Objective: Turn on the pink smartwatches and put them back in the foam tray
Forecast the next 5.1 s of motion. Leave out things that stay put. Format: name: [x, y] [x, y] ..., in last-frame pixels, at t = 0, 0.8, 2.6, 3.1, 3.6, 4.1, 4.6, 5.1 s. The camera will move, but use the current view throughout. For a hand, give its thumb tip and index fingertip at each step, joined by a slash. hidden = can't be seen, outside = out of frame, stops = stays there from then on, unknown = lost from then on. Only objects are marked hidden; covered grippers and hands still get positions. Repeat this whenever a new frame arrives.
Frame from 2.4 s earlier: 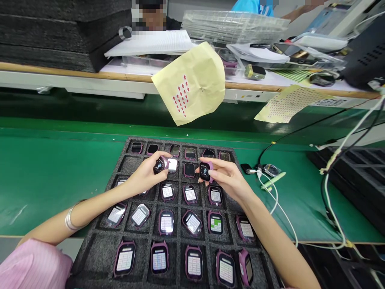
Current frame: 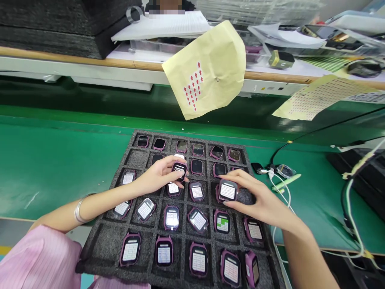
pink smartwatch: [179, 171] [158, 161] hidden hidden [167, 168] [168, 160] [171, 159] [178, 167]
pink smartwatch: [227, 190] [246, 202] stops
pink smartwatch: [236, 170] [238, 173] [275, 205] [258, 190] [245, 179] [225, 167] [217, 161] [216, 166]
left hand: [187, 172]/[188, 163] [167, 171]/[167, 152] unknown
right hand: [226, 199]/[218, 178] [231, 170]/[232, 165] [243, 207]/[225, 188] unknown

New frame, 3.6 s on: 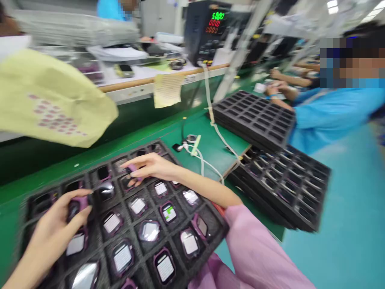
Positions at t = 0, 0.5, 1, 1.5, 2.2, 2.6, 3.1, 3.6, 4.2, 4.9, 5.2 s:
pink smartwatch: [77, 209] [74, 200] [76, 196] [90, 198] [90, 198] [87, 200] [87, 210] [85, 204] [84, 204] [82, 205] [80, 203]
pink smartwatch: [131, 171] [123, 170] [110, 169] [118, 173] [119, 175] [165, 161] hidden hidden hidden hidden hidden
pink smartwatch: [147, 167] [147, 167] [147, 167] [147, 167] [147, 167] [147, 167] [145, 169] [122, 161] [115, 178] [115, 182] [117, 178]
left hand: [96, 203]/[93, 192] [84, 200]/[85, 184] [87, 199]/[83, 179] [91, 199]/[96, 184] [92, 206]/[95, 184] [94, 202]/[93, 184] [103, 206]/[101, 193] [95, 205]/[97, 192] [98, 202]/[96, 183] [92, 204]/[95, 189] [87, 203]/[92, 188]
right hand: [135, 176]/[121, 167] [126, 170]/[120, 162] [115, 167]/[107, 159] [121, 175]/[113, 162] [122, 188]/[114, 164] [164, 166]/[160, 157] [141, 174]/[139, 168] [112, 160]/[110, 156] [110, 178]/[103, 171] [112, 184]/[102, 175] [113, 180]/[103, 170]

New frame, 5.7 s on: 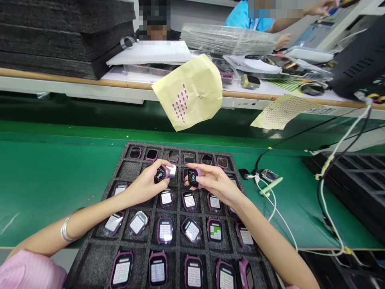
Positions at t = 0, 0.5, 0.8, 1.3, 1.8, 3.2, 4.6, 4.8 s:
right hand: [195, 178]/[187, 164] [193, 179]/[186, 166] [194, 178]/[186, 165] [194, 174]/[185, 164] [193, 177]/[186, 161] [191, 185]/[185, 169] [193, 182]/[186, 166] [193, 181]/[186, 166]

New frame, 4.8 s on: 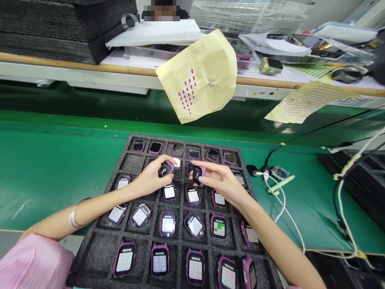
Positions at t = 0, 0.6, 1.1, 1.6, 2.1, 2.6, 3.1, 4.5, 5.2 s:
pink smartwatch: [165, 169] [162, 166] [170, 167] [174, 171] [175, 173] [174, 172] [172, 171] [163, 170] [162, 173]
pink smartwatch: [198, 174] [201, 171] [197, 171] [198, 172] [199, 175] [201, 177] [215, 173] hidden hidden
left hand: [171, 174]/[174, 165] [168, 170]/[171, 162] [177, 172]/[177, 157] [173, 174]/[181, 161] [175, 178]/[183, 163] [180, 172]/[181, 164] [180, 176]/[180, 163] [172, 175]/[172, 158] [168, 177]/[173, 167]
right hand: [199, 178]/[191, 161] [202, 174]/[195, 158] [201, 170]/[191, 157] [198, 176]/[191, 157] [196, 175]/[190, 159] [202, 169]/[192, 163] [211, 181]/[207, 160] [193, 169]/[186, 153] [198, 179]/[188, 163]

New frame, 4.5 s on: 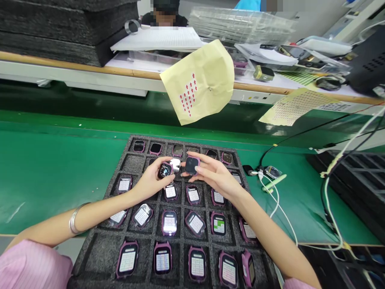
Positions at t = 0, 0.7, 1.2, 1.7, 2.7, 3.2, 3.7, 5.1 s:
pink smartwatch: [192, 165] [195, 174] [195, 181] [194, 176] [196, 173] [196, 173] [197, 173] hidden
left hand: [173, 174]/[173, 158] [170, 177]/[174, 167] unknown
right hand: [195, 169]/[187, 153] [200, 178]/[190, 163] [208, 194]/[194, 174] [207, 190]/[190, 170] [199, 175]/[191, 162] [197, 174]/[189, 158] [197, 174]/[191, 157] [172, 172]/[170, 164]

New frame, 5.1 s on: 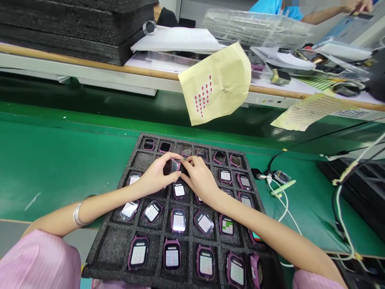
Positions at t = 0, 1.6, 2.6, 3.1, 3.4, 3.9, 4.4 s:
pink smartwatch: [185, 167] [198, 172] [198, 174] [197, 173] [198, 173] [195, 173] [198, 170]
left hand: [179, 172]/[184, 159] [181, 176]/[182, 165] [177, 176]/[179, 169] [176, 174]/[178, 169] [176, 174]/[178, 168] [179, 173]/[178, 166] [178, 166]/[182, 158]
right hand: [181, 172]/[180, 164] [203, 174]/[193, 159] [201, 175]/[193, 161] [200, 175]/[192, 161] [199, 175]/[191, 161] [199, 173]/[190, 160] [200, 172]/[194, 157]

